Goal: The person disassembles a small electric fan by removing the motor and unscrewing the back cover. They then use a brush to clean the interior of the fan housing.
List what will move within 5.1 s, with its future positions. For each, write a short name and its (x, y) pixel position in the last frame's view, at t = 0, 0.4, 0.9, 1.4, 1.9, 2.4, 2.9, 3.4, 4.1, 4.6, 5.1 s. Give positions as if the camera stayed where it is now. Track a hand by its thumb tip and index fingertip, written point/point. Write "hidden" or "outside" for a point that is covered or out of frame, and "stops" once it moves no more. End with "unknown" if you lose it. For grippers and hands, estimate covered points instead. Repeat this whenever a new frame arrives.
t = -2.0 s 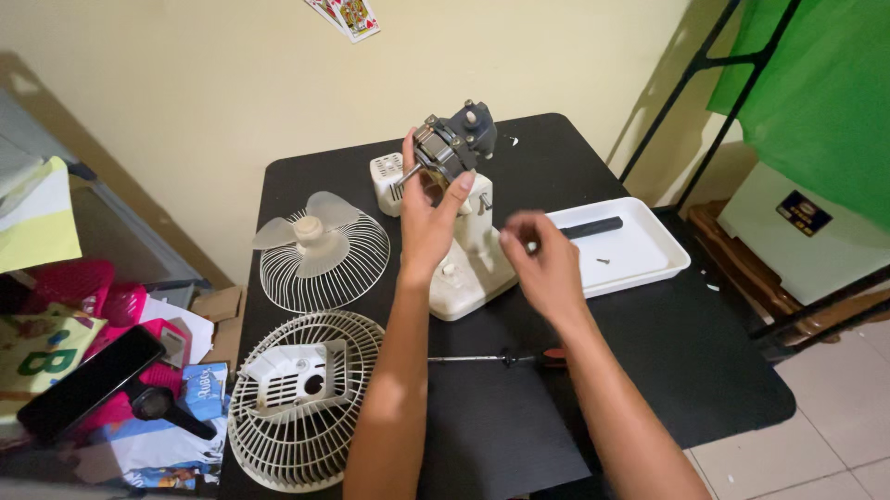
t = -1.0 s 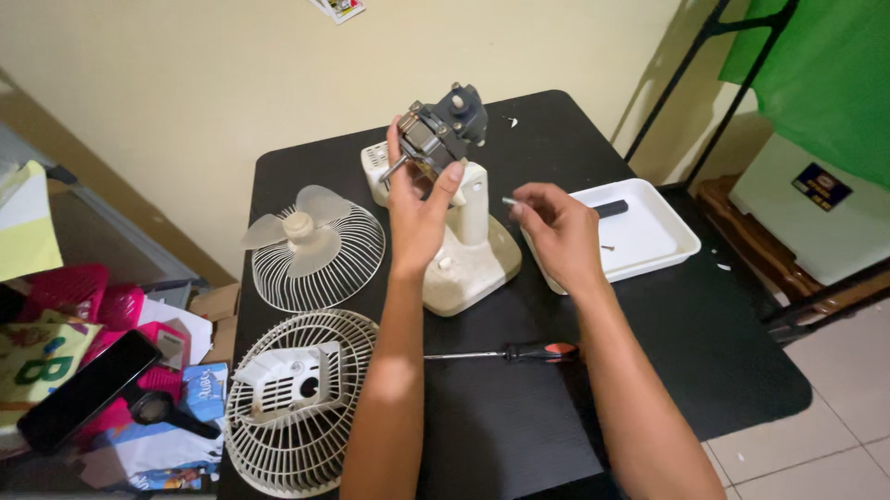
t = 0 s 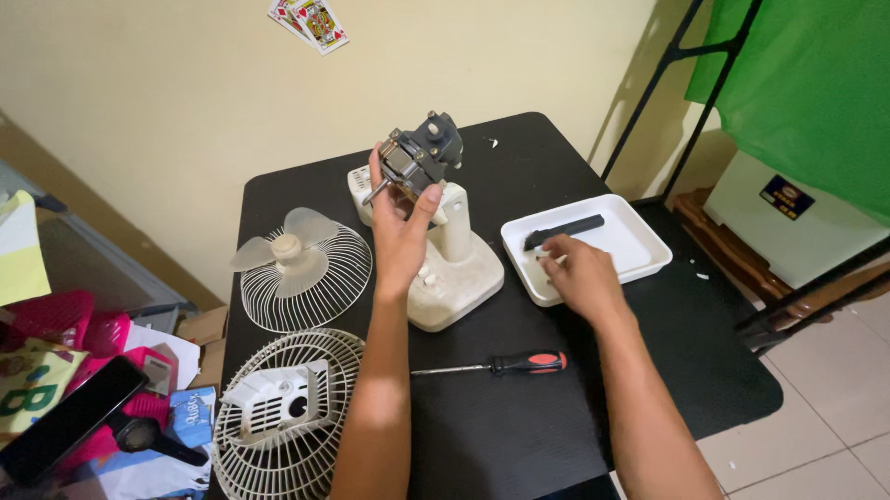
grey fan motor: (419, 154) (421, 153) (436, 148) (441, 151) (401, 127) (487, 88) (466, 159) (467, 207) (471, 218) (470, 205) (470, 205)
cream fan base with neck: (455, 271) (448, 274) (444, 286) (446, 298) (446, 290) (444, 301) (445, 309) (450, 307) (454, 305) (449, 304) (446, 297)
left hand: (436, 189)/(379, 145) (437, 187)/(383, 143) (448, 189)/(392, 138) (455, 189)/(391, 141) (417, 172)/(339, 139) (496, 115)/(442, 70) (464, 153)/(452, 176) (456, 188)/(459, 208) (463, 197)/(464, 222) (454, 207)/(446, 235) (450, 203)/(456, 210)
right hand: (544, 262)/(546, 248) (455, 239)/(469, 198) (441, 249)/(457, 211) (440, 254)/(453, 215) (446, 254)/(456, 217) (442, 269)/(443, 231) (445, 276)/(437, 231) (446, 277)/(442, 244) (447, 274)/(444, 235) (446, 270)/(448, 231) (440, 249)/(451, 207)

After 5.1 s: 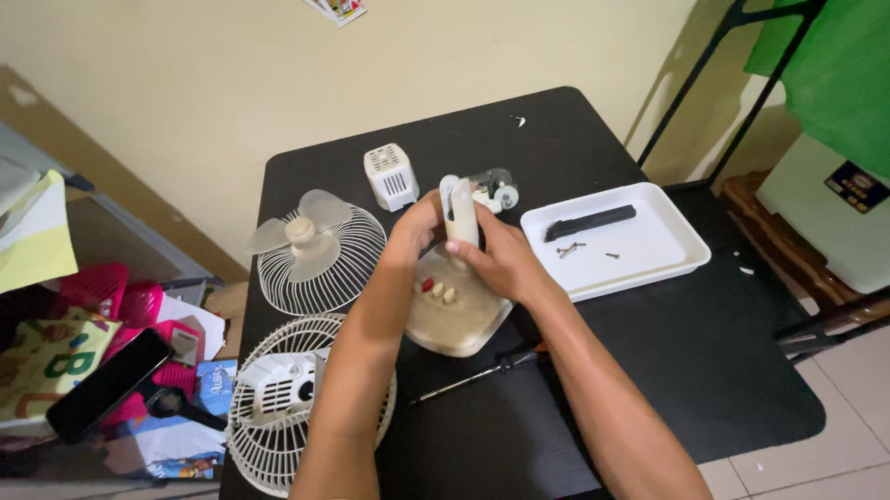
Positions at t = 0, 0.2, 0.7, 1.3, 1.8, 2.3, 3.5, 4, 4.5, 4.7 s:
cream fan base with neck: (458, 289) (457, 285) (457, 290) (458, 290) (450, 291) (439, 293) (458, 260) stops
black and red screwdriver: (503, 364) (503, 364) (503, 364) (503, 364) (503, 364) (503, 364) (502, 364) (541, 357) (559, 315) (570, 293)
left hand: (467, 189)/(474, 197) (460, 194)/(470, 198) (421, 224)/(427, 220) (442, 314)/(433, 282) (417, 271)/(427, 263) (404, 256)/(407, 252) (418, 241)/(393, 223) (423, 268)/(390, 247) stops
right hand: (449, 244)/(464, 197) (441, 237)/(456, 190) (435, 239)/(458, 204) (425, 251)/(452, 217) (444, 243)/(453, 212) (491, 225)/(485, 210) (531, 378)/(535, 353) (569, 373)/(571, 353) (590, 353)/(593, 331) (611, 326)/(617, 308)

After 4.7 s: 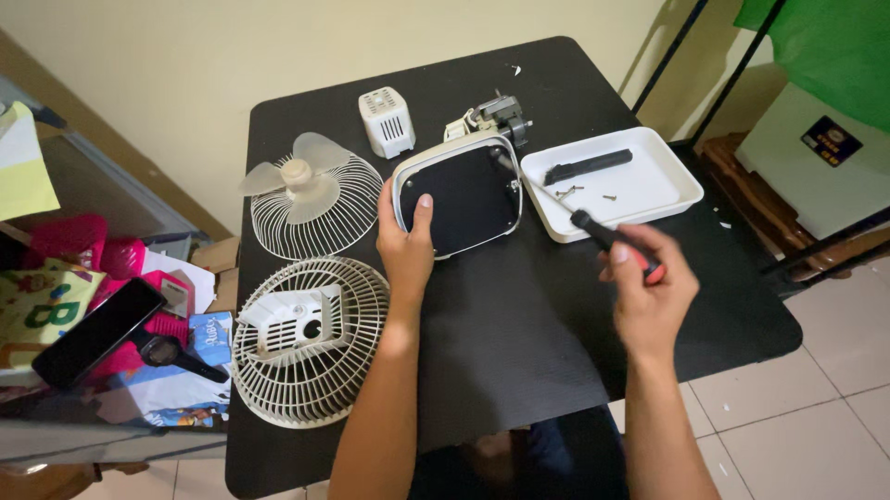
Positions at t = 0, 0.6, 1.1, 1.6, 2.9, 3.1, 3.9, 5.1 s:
black and red screwdriver: (578, 218) (513, 245) (509, 240) (492, 233) (488, 223) (508, 222) (502, 229) (490, 214)
right hand: (618, 247)/(624, 232) (555, 273)/(562, 255) (551, 265)/(558, 249) (531, 258)/(544, 235) (520, 268)/(551, 212) (555, 228)/(568, 206) (539, 262)/(548, 246) (538, 252)/(527, 235)

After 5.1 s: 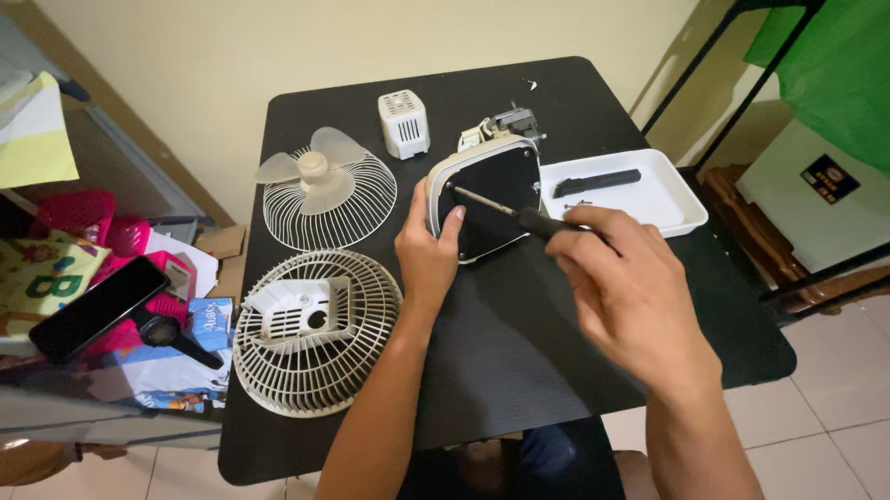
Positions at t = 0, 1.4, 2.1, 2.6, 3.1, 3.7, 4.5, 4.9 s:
black and red screwdriver: (528, 219) (533, 220) (526, 225) (535, 220) (536, 224) (543, 225) (545, 224) (563, 250)
right hand: (565, 263)/(557, 244) (561, 245)/(577, 219) (549, 264)/(581, 212) (568, 255)/(581, 231) (568, 254)/(580, 235) (579, 256)/(592, 240) (585, 255)/(599, 241) (601, 274)/(617, 259)

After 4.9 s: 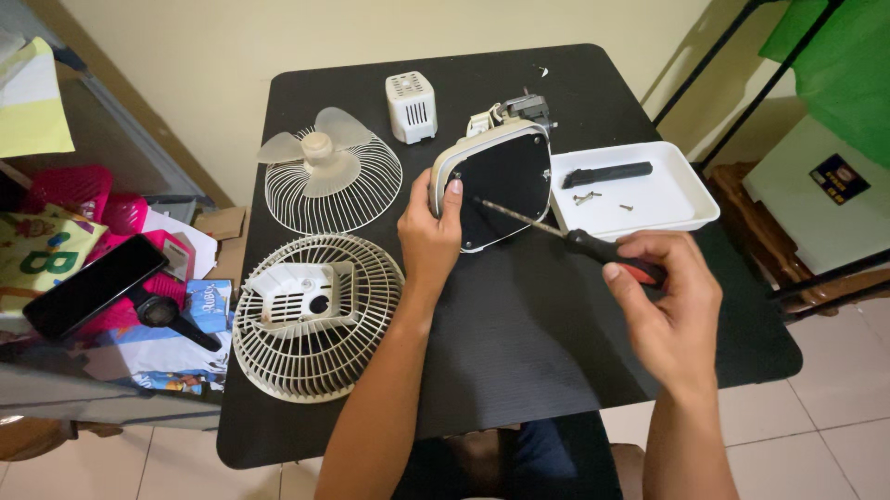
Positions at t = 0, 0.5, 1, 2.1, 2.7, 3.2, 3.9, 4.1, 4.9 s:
black and red screwdriver: (574, 240) (553, 277) (511, 297) (508, 295) (508, 295) (508, 295) (508, 295) (515, 298) (550, 298)
small screw: (456, 175) (456, 175) (456, 175) (458, 174) (498, 177) (579, 214) (581, 223) stops
left hand: (453, 182)/(436, 168) (455, 182)/(437, 168) (454, 183)/(439, 170) (451, 184)/(438, 163) (460, 185)/(442, 165) (455, 187)/(437, 169) (457, 192)/(437, 174) (464, 198)/(437, 172) (466, 211)/(430, 174)
right hand: (611, 266)/(628, 251) (588, 294)/(597, 281) (543, 316)/(549, 285) (460, 178)/(467, 166) (504, 181)/(504, 175) (585, 218)/(587, 208) (559, 260)/(560, 248) (541, 327)/(553, 292) (570, 322)/(583, 308)

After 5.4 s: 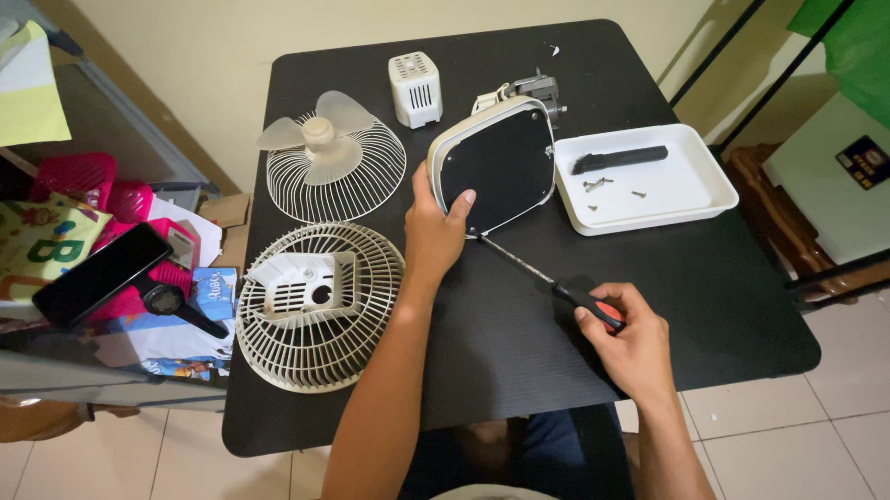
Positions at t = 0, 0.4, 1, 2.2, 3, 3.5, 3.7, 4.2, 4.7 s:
black and red screwdriver: (559, 289) (562, 286) (555, 289) (547, 277) (543, 278) (558, 256) (566, 250) (565, 242) (565, 242)
right hand: (581, 311)/(594, 299) (581, 309)/(597, 292) (582, 310)/(604, 299) (576, 305)/(605, 297) (572, 315)/(600, 300) (596, 281)/(629, 259) (618, 255)/(632, 242) (620, 241)/(631, 234) (615, 250)/(633, 237)

